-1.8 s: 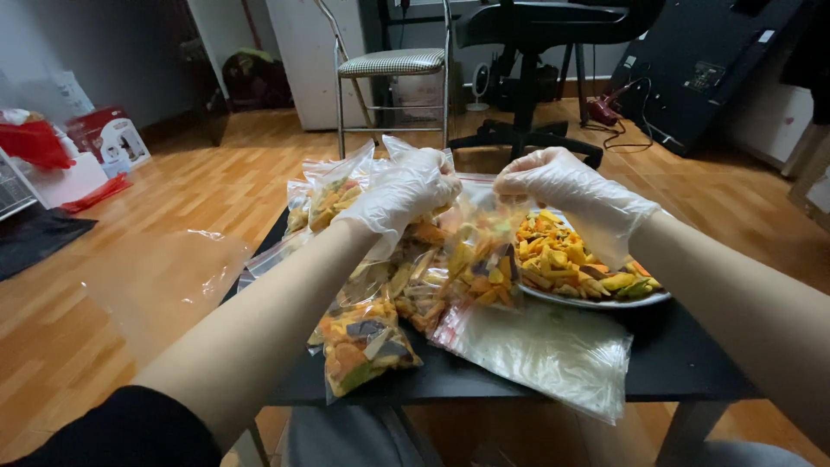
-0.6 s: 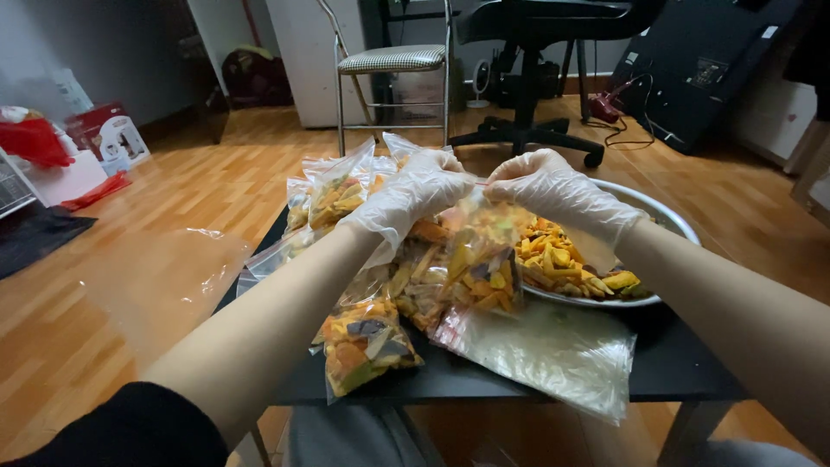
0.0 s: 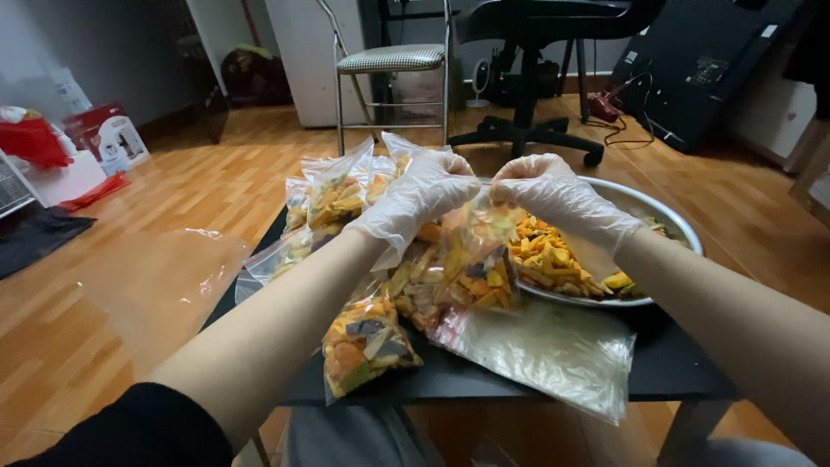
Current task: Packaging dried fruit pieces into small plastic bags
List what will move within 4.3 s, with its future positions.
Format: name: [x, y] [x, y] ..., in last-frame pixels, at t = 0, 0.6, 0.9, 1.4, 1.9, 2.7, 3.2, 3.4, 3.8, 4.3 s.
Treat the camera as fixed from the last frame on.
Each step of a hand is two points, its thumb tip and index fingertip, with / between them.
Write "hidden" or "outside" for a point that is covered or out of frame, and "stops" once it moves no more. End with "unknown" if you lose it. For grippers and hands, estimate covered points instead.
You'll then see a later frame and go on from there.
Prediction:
clear zip bag of dried fruit: [480, 249] [473, 248] [471, 248] [473, 247] [473, 247] [450, 215] [511, 213] [508, 223] [510, 212] [510, 212]
left hand: [475, 192]/[477, 185] [464, 187]/[463, 189] [479, 190]/[481, 184] [490, 192]/[486, 185] [468, 193]/[468, 189] [459, 193]/[457, 192] [489, 192]/[475, 203] [506, 194]/[491, 213] [510, 206]/[498, 191] [501, 197]/[498, 201]
right hand: [485, 195]/[489, 190] [498, 191]/[501, 190] [493, 191]/[494, 189] [486, 189]/[488, 188] [481, 192]/[483, 191] [507, 151]/[495, 180] [514, 198]/[511, 206] [527, 190]/[526, 197] [510, 187]/[512, 199] [533, 160]/[526, 182]

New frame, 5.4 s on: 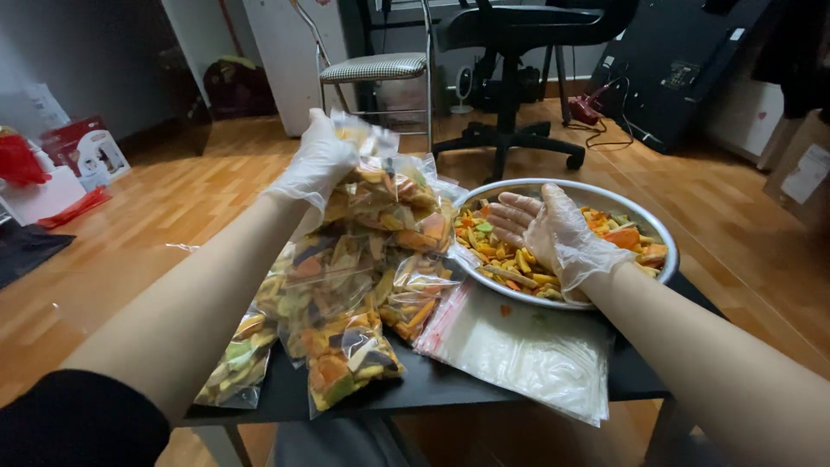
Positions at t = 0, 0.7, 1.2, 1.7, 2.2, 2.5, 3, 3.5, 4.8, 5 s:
clear zip bag of dried fruit: [362, 162] [389, 175] [369, 183] stops
clear zip bag with red seal: hidden hidden [530, 350] [515, 351] [426, 204] [474, 209] [475, 230] stops
left hand: [363, 151]/[335, 122] [411, 157]/[398, 132] [471, 304]/[466, 298] [462, 304]/[465, 306] [396, 181]/[399, 179] [490, 166]/[479, 171] [496, 179]/[491, 187] [501, 187]/[483, 187] [505, 188]/[489, 193] [503, 186]/[488, 193]
right hand: [553, 185]/[503, 194] [553, 188]/[504, 196] [551, 186]/[505, 195] [552, 188]/[507, 196] [514, 187]/[501, 192] [478, 166]/[482, 181] [485, 195]/[491, 201] [490, 194]/[496, 200] [491, 182]/[495, 193] [489, 184]/[492, 193]

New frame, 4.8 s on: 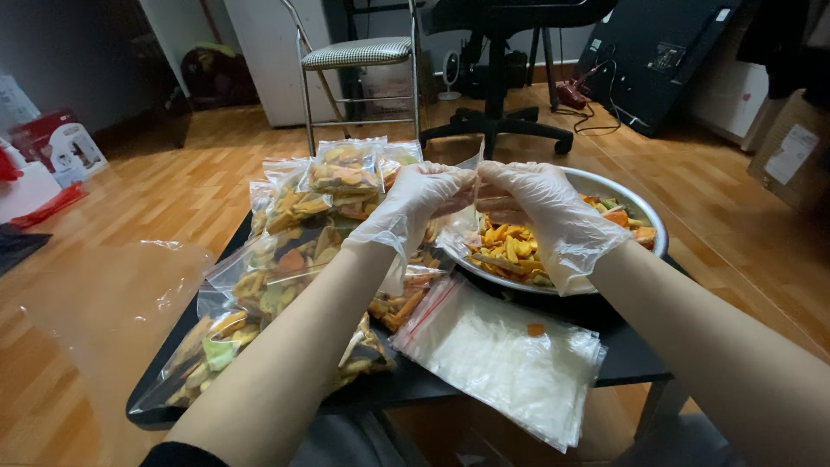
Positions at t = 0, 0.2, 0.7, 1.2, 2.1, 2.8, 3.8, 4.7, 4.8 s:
clear zip bag with red seal: [460, 213] [460, 213] [467, 211] [512, 200] [510, 170] [488, 203] [484, 188] [457, 208] [455, 206]
left hand: [488, 173]/[472, 178] [486, 170]/[471, 178] [480, 190]/[464, 170] [514, 210]/[505, 181] [521, 184]/[508, 160] [513, 166]/[513, 177] [446, 213]/[440, 188] [466, 186]/[446, 192] [457, 183]/[443, 192]
right hand: [473, 167]/[477, 178] [470, 168]/[474, 178] [496, 197]/[497, 197] [521, 149]/[491, 195] [530, 110]/[478, 154] [497, 105]/[462, 146] [545, 87]/[473, 161] [517, 189]/[546, 194] [506, 190]/[529, 215]

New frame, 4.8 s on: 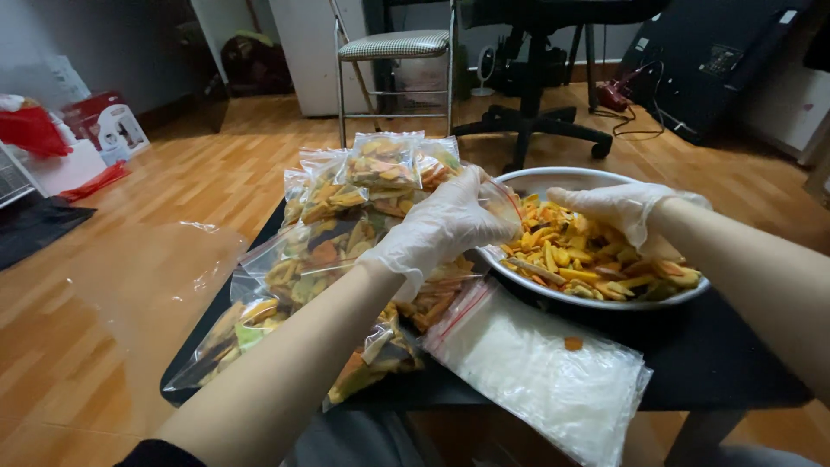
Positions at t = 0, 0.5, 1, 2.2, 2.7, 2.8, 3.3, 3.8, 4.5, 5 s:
clear zip bag with red seal: [498, 210] [496, 216] [491, 223] [498, 241] [504, 236] [502, 236] [516, 204] [499, 229] [506, 241] [504, 241]
handful of dried fruit pieces: hidden [565, 216] [572, 169] [559, 182] [545, 191] [534, 204] hidden hidden hidden hidden
left hand: [504, 186]/[487, 195] [504, 185]/[495, 191] [548, 211]/[527, 194] [548, 224]/[530, 190] [549, 225]/[521, 177] [543, 223]/[514, 174] [536, 183]/[540, 180] [527, 215]/[517, 207] [505, 186]/[505, 192] [504, 193]/[511, 203]
right hand: [552, 197]/[573, 223] [542, 258]/[545, 228] [555, 167]/[553, 140] [549, 160]/[540, 167] [522, 166]/[521, 184] [523, 160]/[523, 179] [540, 100]/[527, 132] [512, 201]/[514, 192] [561, 212]/[555, 195] [529, 174]/[519, 172]

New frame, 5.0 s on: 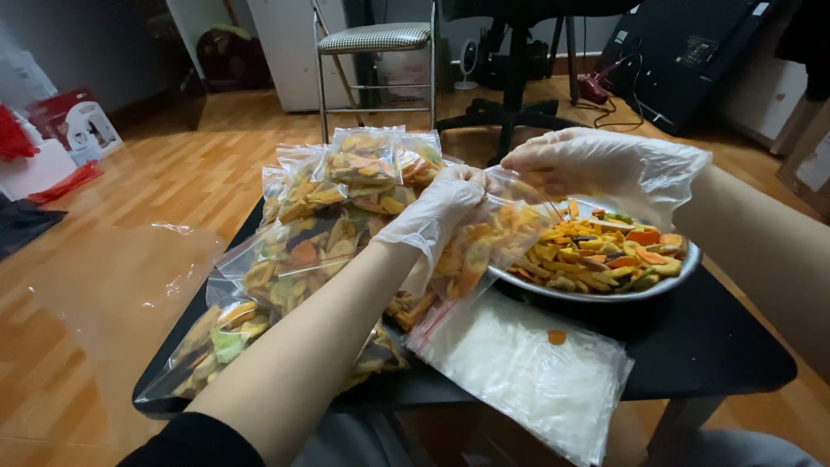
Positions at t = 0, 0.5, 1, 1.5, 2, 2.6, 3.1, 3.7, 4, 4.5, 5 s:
handful of dried fruit pieces: hidden hidden [561, 208] [554, 178] [543, 186] [544, 201] hidden hidden hidden hidden hidden
handful of dried fruit pieces: hidden hidden hidden hidden hidden hidden hidden hidden hidden [572, 223] [564, 154]
left hand: [488, 186]/[495, 196] [479, 177]/[483, 190] [478, 174]/[485, 188] [482, 178]/[485, 187] [490, 189]/[486, 189] [484, 189]/[489, 191] [486, 173]/[493, 181] [501, 145]/[507, 143] [498, 160]/[499, 169] [497, 165]/[503, 169] [508, 166]/[513, 168]
right hand: [511, 167]/[501, 165] [524, 232]/[529, 227] [528, 217]/[522, 204] [526, 170]/[512, 169] [519, 168]/[524, 188] [509, 193]/[512, 196] [504, 167]/[514, 178] [490, 162]/[486, 170] [542, 198]/[538, 205] [552, 253]/[538, 224] [534, 150]/[536, 133]

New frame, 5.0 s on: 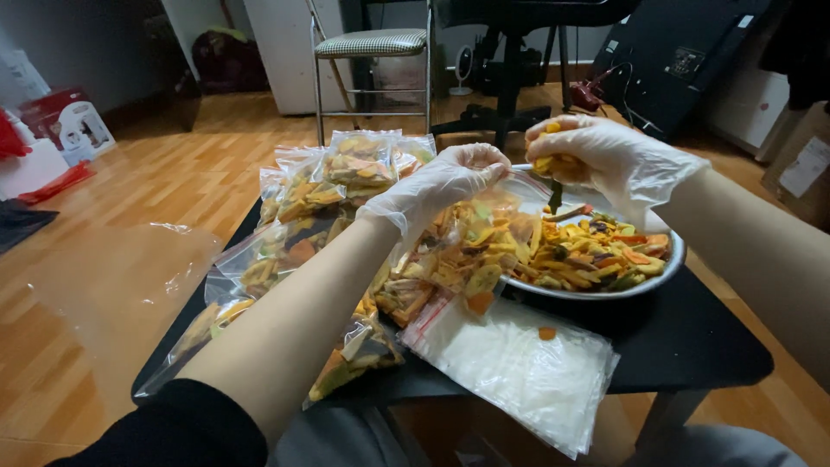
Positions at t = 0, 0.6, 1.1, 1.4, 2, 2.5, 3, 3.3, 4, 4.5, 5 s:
handful of dried fruit pieces: [555, 156] [555, 134] [531, 168] [527, 165] [516, 194] hidden hidden hidden hidden hidden hidden
left hand: [501, 167]/[506, 169] [498, 167]/[503, 170] [505, 170]/[510, 170] [506, 167]/[511, 166] [502, 169]/[513, 170] [517, 166]/[524, 162] [516, 174]/[523, 174] [520, 172]/[531, 172] [498, 166]/[510, 168] stops
right hand: [526, 152]/[528, 136] [544, 109]/[537, 118] [513, 145]/[514, 147] [504, 165]/[504, 156] [515, 111]/[501, 161] [504, 139]/[499, 167] [521, 183]/[519, 191] [503, 197]/[504, 206] [532, 220]/[535, 209] [512, 145]/[508, 149] [516, 148]/[517, 185]

